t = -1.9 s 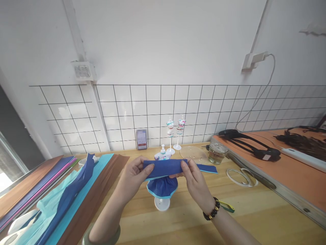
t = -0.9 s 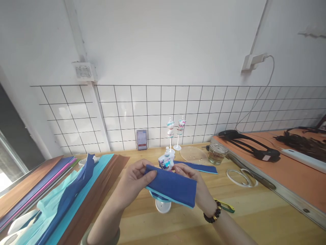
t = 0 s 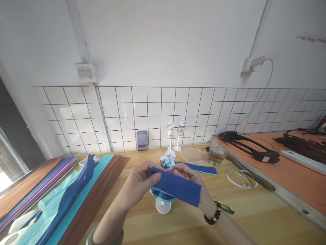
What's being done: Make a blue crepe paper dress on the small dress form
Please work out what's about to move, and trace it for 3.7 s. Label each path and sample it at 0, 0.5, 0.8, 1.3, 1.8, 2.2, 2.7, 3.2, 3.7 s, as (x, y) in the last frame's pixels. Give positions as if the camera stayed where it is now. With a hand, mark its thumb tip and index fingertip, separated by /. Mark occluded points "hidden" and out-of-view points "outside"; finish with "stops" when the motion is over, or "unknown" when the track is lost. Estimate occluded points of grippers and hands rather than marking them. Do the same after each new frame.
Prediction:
blue crepe paper strip with turquoise edge: (175, 186) (177, 192) (181, 196) (180, 218) (195, 211) (188, 212) (187, 224) (198, 218) (209, 216)
left hand: (162, 174)/(166, 172) (163, 181)/(166, 181) (166, 186)/(170, 186) (174, 202)/(175, 198) (189, 206)/(182, 202) (190, 210)/(182, 201) (183, 213)/(180, 213) (166, 199)/(162, 209) (162, 174)/(157, 185)
right hand: (173, 173)/(169, 168) (174, 172)/(170, 171) (181, 169)/(176, 171) (178, 209)/(175, 203) (188, 197)/(185, 197) (191, 207)/(187, 200) (187, 199)/(188, 205) (199, 205)/(200, 211) (198, 178)/(195, 178)

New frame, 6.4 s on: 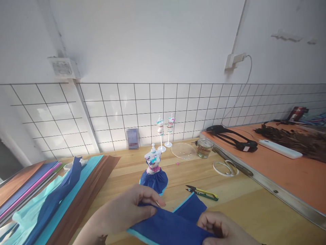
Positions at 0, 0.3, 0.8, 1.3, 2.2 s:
blue crepe paper strip with turquoise edge: (171, 228) (186, 228) (194, 233) (208, 221) (208, 221)
left hand: (158, 212)/(166, 208) (158, 223)/(164, 199) (155, 212)/(154, 217) (148, 189)/(127, 200) (125, 160)/(124, 178)
right hand: outside/(204, 239) (208, 224)/(209, 228) (213, 227)/(212, 230) (209, 194)/(205, 194) (221, 175)/(222, 175)

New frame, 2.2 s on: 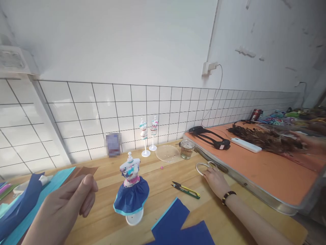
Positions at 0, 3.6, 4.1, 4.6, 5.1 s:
left hand: (92, 177)/(91, 201) (120, 233)/(131, 212) unknown
right hand: (202, 175)/(203, 175) (186, 199)/(175, 191) (181, 229)/(169, 202) outside/(159, 207) (167, 200)/(158, 193)

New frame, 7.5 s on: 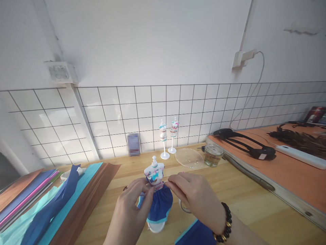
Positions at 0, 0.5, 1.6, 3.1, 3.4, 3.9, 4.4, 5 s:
small dress form with blue skirt: (156, 186) (157, 189) (163, 205) (169, 232) (171, 226) (172, 204) (168, 203) (167, 202)
thin roll of white tape: (185, 206) (186, 207) outside outside outside outside outside outside
left hand: (152, 188)/(151, 201) (150, 188)/(152, 196) (158, 200)/(158, 214) (160, 221)/(154, 226) (162, 210)/(157, 220) outside (163, 217)/(167, 194) (164, 211)/(164, 189)
right hand: (169, 183)/(169, 186) (170, 184)/(170, 187) (177, 203)/(184, 221) outside/(177, 240) (173, 229)/(175, 228) (171, 202)/(175, 201) (170, 201)/(168, 194) (168, 203)/(166, 188)

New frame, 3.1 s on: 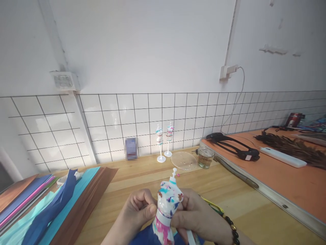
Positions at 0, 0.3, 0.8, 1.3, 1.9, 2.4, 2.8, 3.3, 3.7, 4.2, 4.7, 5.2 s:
small dress form with blue skirt: (164, 219) (166, 215) (167, 197) (164, 197) (163, 197) (160, 199) (159, 194) (159, 198) (162, 200) (165, 206) (167, 210) (168, 208)
thin roll of white tape: (192, 238) (195, 238) (193, 234) (188, 236) (183, 240) (177, 238) (182, 231) (186, 231) (190, 231) (195, 236) (201, 239) (202, 239)
left hand: (157, 206)/(151, 214) (158, 201)/(155, 210) (174, 241)/outside (159, 208)/(162, 187) (160, 203)/(160, 184) (158, 204)/(159, 185) (155, 203)/(159, 184) (157, 206)/(164, 192) (157, 212)/(167, 197) (161, 220)/(171, 200) (165, 223)/(162, 181) (162, 206)/(161, 196)
right hand: (165, 223)/(170, 222) (167, 213)/(169, 215) (166, 194)/(170, 194) (164, 192)/(163, 188) (163, 194)/(162, 183) (162, 199)/(160, 191) (165, 195)/(167, 199) (167, 195)/(168, 204) (169, 197)/(164, 202) (170, 206)/(167, 205) (172, 215)/(168, 200) (173, 212)/(171, 211)

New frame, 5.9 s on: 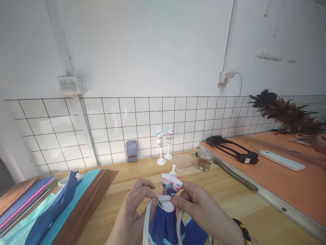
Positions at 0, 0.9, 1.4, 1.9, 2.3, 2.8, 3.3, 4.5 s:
small dress form with blue skirt: (168, 199) (166, 203) (163, 200) (158, 193) (157, 195) (159, 195) (162, 202) (167, 208)
thin roll of white tape: (194, 233) (181, 234) (183, 239) (185, 230) (183, 229) (180, 228) (191, 232) (203, 244)
left hand: (157, 197)/(158, 208) (165, 210)/(164, 205) (158, 209)/(162, 199) (153, 202)/(158, 189) (155, 201)/(155, 184) (160, 198)/(153, 189) (168, 202)/(156, 197) (162, 194)/(165, 207)
right hand: (171, 198)/(170, 200) (173, 205)/(169, 203) (176, 219)/(172, 219) (175, 211)/(172, 218) (174, 209)/(174, 219) (176, 208)/(175, 218) (173, 200)/(178, 213) (169, 208)/(168, 213)

